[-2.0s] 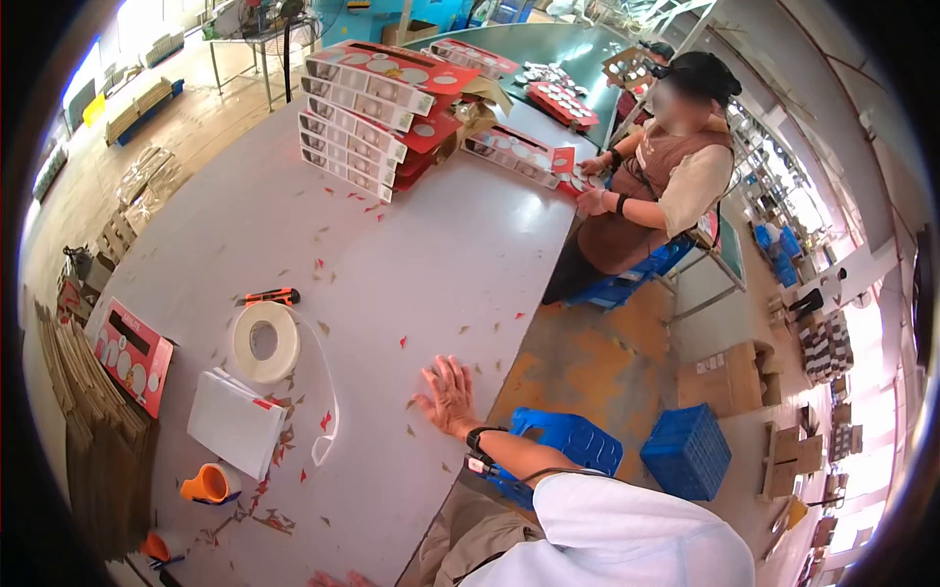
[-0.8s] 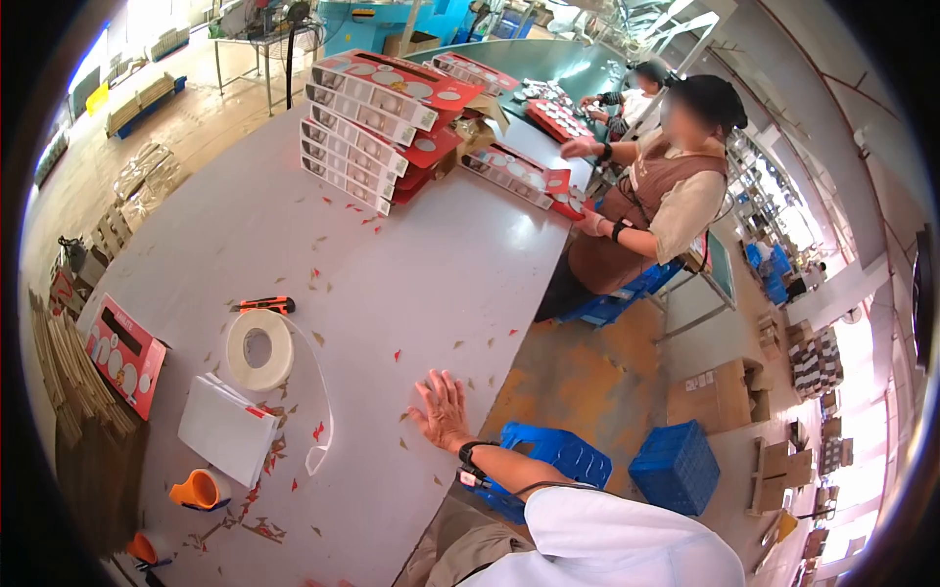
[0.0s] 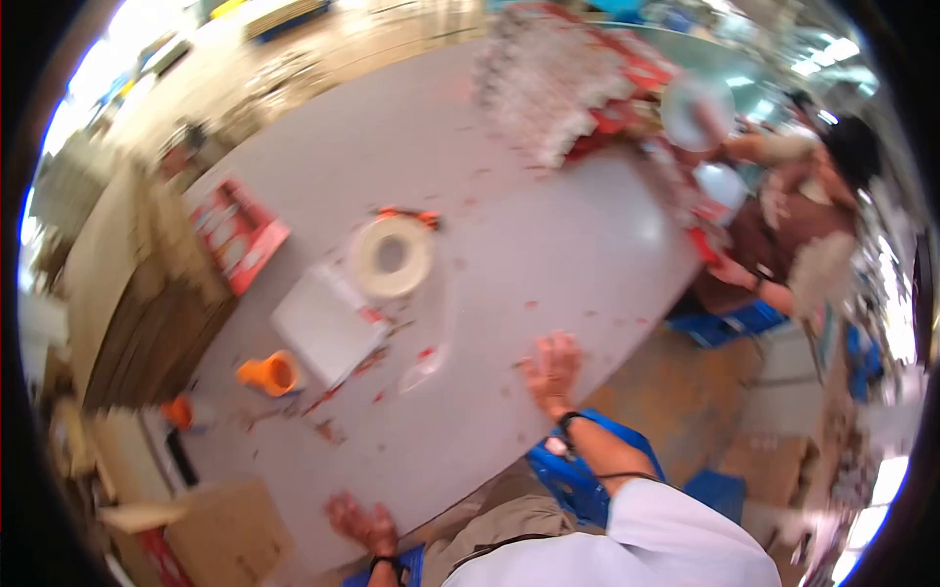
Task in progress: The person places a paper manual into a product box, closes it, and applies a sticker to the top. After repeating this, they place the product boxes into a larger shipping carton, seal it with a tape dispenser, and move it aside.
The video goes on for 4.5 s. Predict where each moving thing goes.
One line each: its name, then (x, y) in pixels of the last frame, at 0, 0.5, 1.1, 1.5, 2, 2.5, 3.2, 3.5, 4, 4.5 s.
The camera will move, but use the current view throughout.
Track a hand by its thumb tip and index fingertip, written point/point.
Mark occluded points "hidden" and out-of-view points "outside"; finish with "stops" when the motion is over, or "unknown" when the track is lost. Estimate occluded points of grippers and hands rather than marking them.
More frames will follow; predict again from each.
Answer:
red Xanlite product box: (681, 198) (681, 198) (681, 198) (681, 198) (681, 198) (681, 198) (573, 287) (555, 411) (395, 555) (406, 498)
orange and blue tape dispenser: (272, 374) (272, 374) (272, 374) (272, 374) (256, 368) stops
left hand: (379, 507)/(343, 494) (378, 509)/(340, 496) (379, 508)/(341, 496) (354, 495)/(325, 480) (272, 386)/(268, 378) (370, 477)/(363, 461) (452, 492)/(449, 490) (425, 488)/(416, 476) (284, 503)/(312, 494) (332, 516)/(323, 494)
right hand: (525, 361)/(540, 340) (525, 364)/(540, 341) (527, 363)/(541, 341) (526, 364)/(540, 341) (523, 365)/(538, 342) (597, 332)/(618, 317) (646, 331)/(641, 322) (648, 452)/(646, 442) (545, 559)/(518, 553) (514, 469)/(499, 462)

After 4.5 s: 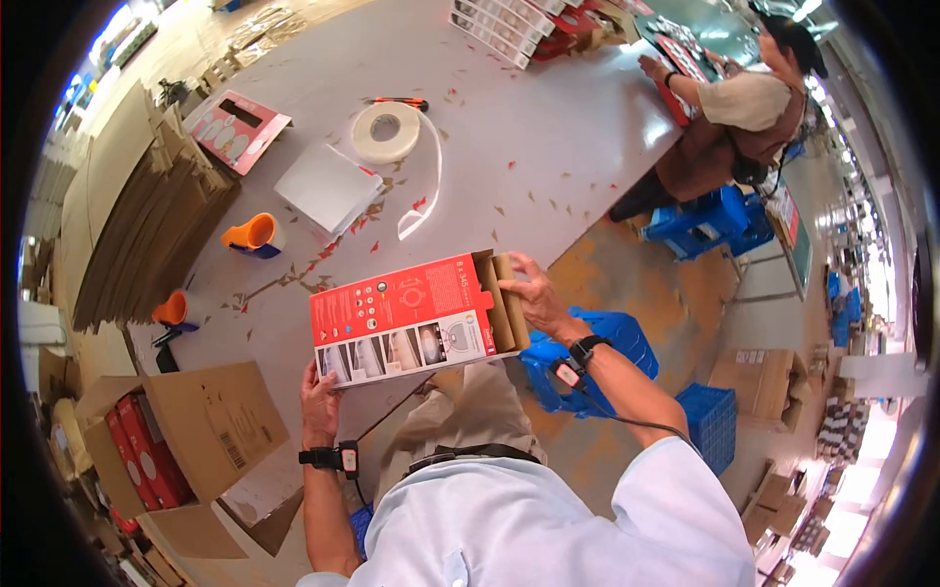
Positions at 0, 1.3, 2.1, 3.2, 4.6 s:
red Xanlite product box: (408, 318) (381, 295) (385, 303) (404, 302) (406, 299)
white paper manual: (327, 189) (327, 189) (316, 183) (548, 272) (491, 274)
left hand: (331, 374)/(322, 355) (351, 353)/(333, 343) (330, 345)/(308, 342) (358, 336)/(322, 315) (371, 329)/(324, 308)
right hand: (513, 291)/(497, 282) (323, 230)/(333, 211) (324, 208)/(327, 207) (581, 301)/(573, 302) (517, 294)/(511, 295)

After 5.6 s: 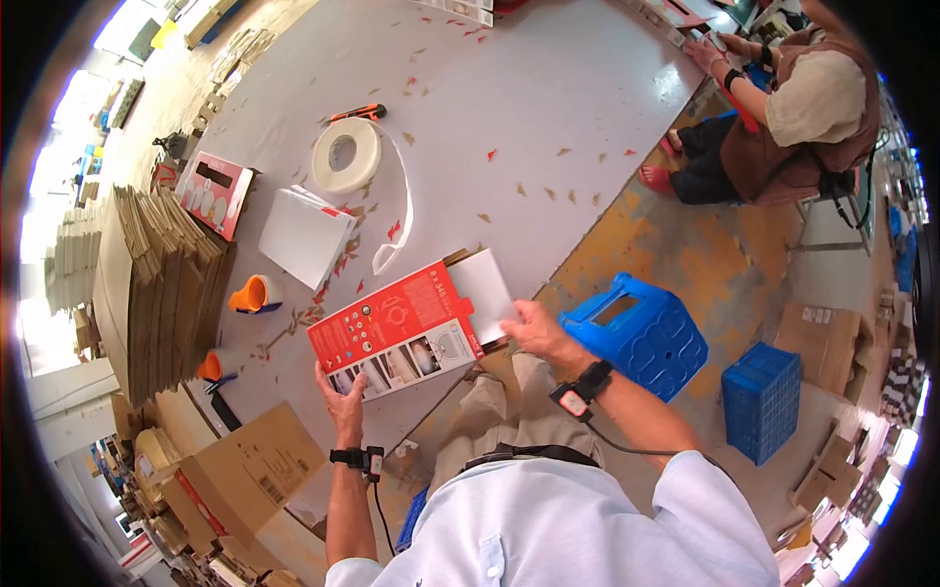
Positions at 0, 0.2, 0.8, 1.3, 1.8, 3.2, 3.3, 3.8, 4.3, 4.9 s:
red Xanlite product box: (395, 332) (393, 334) (394, 333) (394, 335) (342, 308) (317, 402) (319, 403) (303, 407) (299, 405) (308, 401)
left hand: (361, 376)/(319, 360) (360, 376)/(318, 360) (359, 374)/(318, 358) (353, 375)/(328, 366) (343, 390)/(306, 379) (277, 440)/(243, 423) (278, 435)/(244, 422) (243, 422)/(237, 423) (286, 453)/(244, 421) (304, 456)/(278, 431)
right hand: (501, 322)/(493, 316) (483, 329)/(482, 323) (475, 331)/(476, 332) (474, 324)/(464, 321) (353, 345)/(348, 333) (350, 391)/(328, 345) (352, 392)/(324, 347) (299, 366)/(297, 360) (310, 403)/(302, 369) (352, 422)/(305, 400)

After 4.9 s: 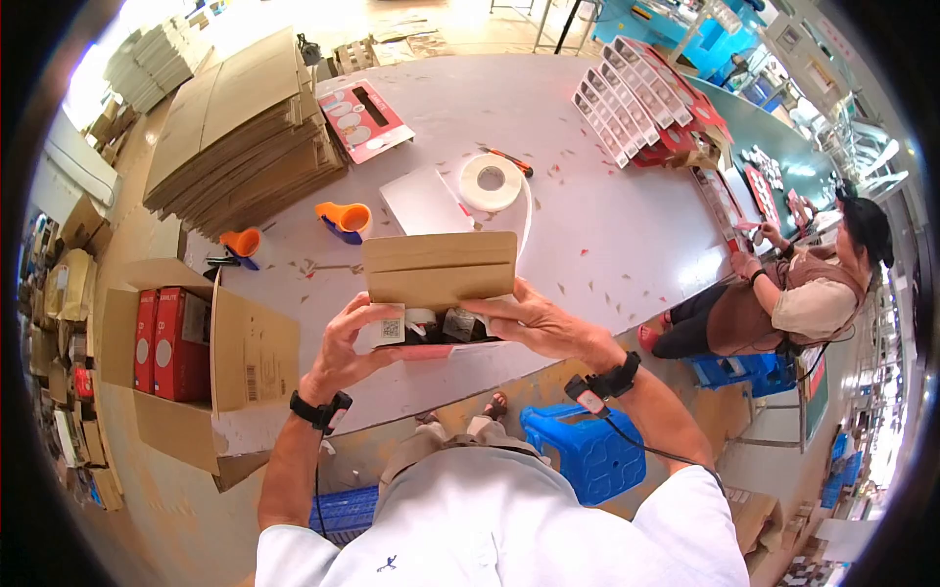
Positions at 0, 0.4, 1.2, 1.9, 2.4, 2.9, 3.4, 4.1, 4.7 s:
left hand: (399, 354)/(402, 316) (387, 337)/(396, 315) (397, 335)/(356, 291) (422, 330)/(404, 283) (424, 329)/(406, 279) (422, 324)/(406, 274) (422, 326)/(404, 275) (431, 325)/(408, 273) (419, 331)/(413, 283)
right hand: (491, 343)/(465, 305) (491, 326)/(499, 263) (494, 333)/(488, 324) (472, 338)/(467, 286) (449, 281)/(435, 264) (608, 218)/(603, 176) (472, 331)/(472, 280) (466, 330)/(480, 280) (468, 331)/(480, 279)

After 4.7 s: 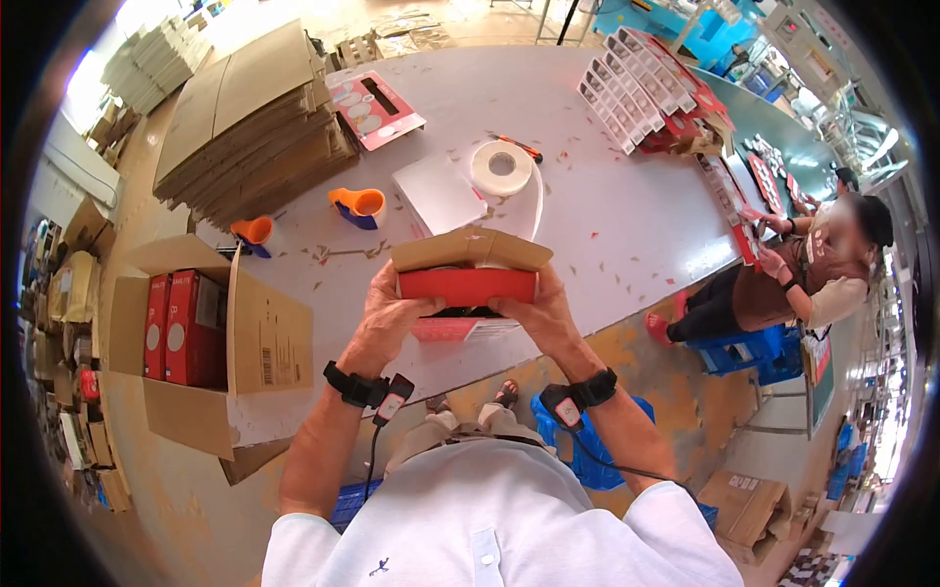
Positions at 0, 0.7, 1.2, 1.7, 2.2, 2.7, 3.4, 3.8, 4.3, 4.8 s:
left hand: (444, 302)/(437, 255) (457, 317)/(437, 280) (457, 335)/(435, 276) (443, 332)/(432, 273) (430, 312)/(426, 271) (422, 314)/(425, 276) (450, 312)/(459, 269) (451, 314)/(460, 270) (456, 320)/(459, 269) (458, 312)/(457, 268)
right hand: (491, 302)/(502, 251) (502, 315)/(508, 289) (501, 320)/(496, 284) (497, 327)/(495, 285) (509, 309)/(504, 275) (511, 317)/(501, 282) (506, 327)/(496, 297) (480, 326)/(481, 321) (480, 314)/(493, 311) (478, 325)/(483, 315)

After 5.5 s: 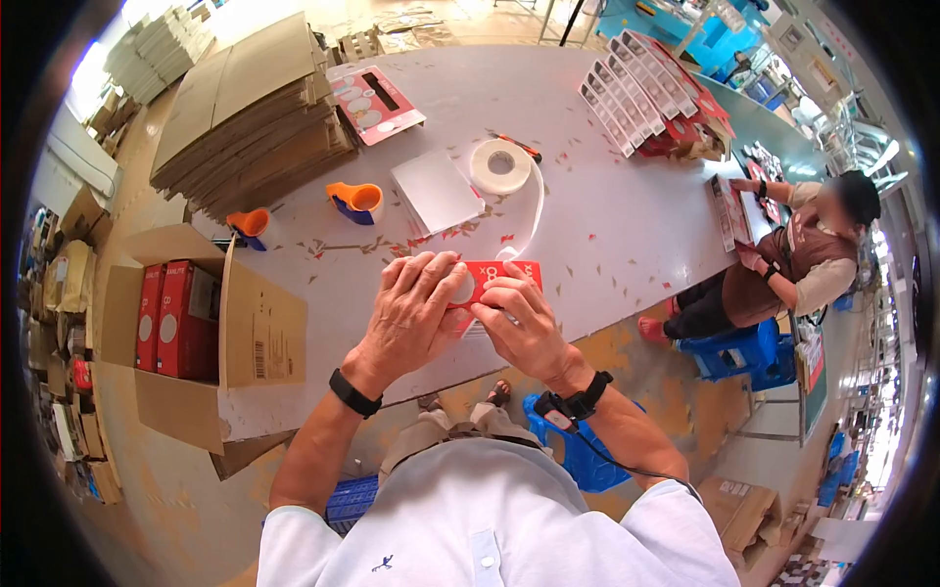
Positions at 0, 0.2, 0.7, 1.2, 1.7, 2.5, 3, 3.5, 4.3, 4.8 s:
red Xanlite product box: (470, 291) (470, 292) (447, 295) (341, 288) (327, 298) (311, 306) stops
red Xanlite product box: (730, 213) (730, 213) (730, 213) (730, 213) (730, 213) hidden hidden (555, 266) (481, 266) (537, 280)
white paper manual: (435, 192) (435, 192) (435, 192) (435, 192) (435, 192) (435, 192) (435, 192) (435, 192) (434, 186) (550, 305)
left hand: (458, 311)/(460, 269) (464, 313)/(464, 270) (436, 316)/(416, 269) (321, 286)/(291, 254) (301, 285)/(274, 256) unknown
right hand: (485, 319)/(475, 308) (486, 313)/(489, 263) (463, 319)/(448, 251) (508, 358)/(507, 333) (639, 277)/(655, 276) unknown

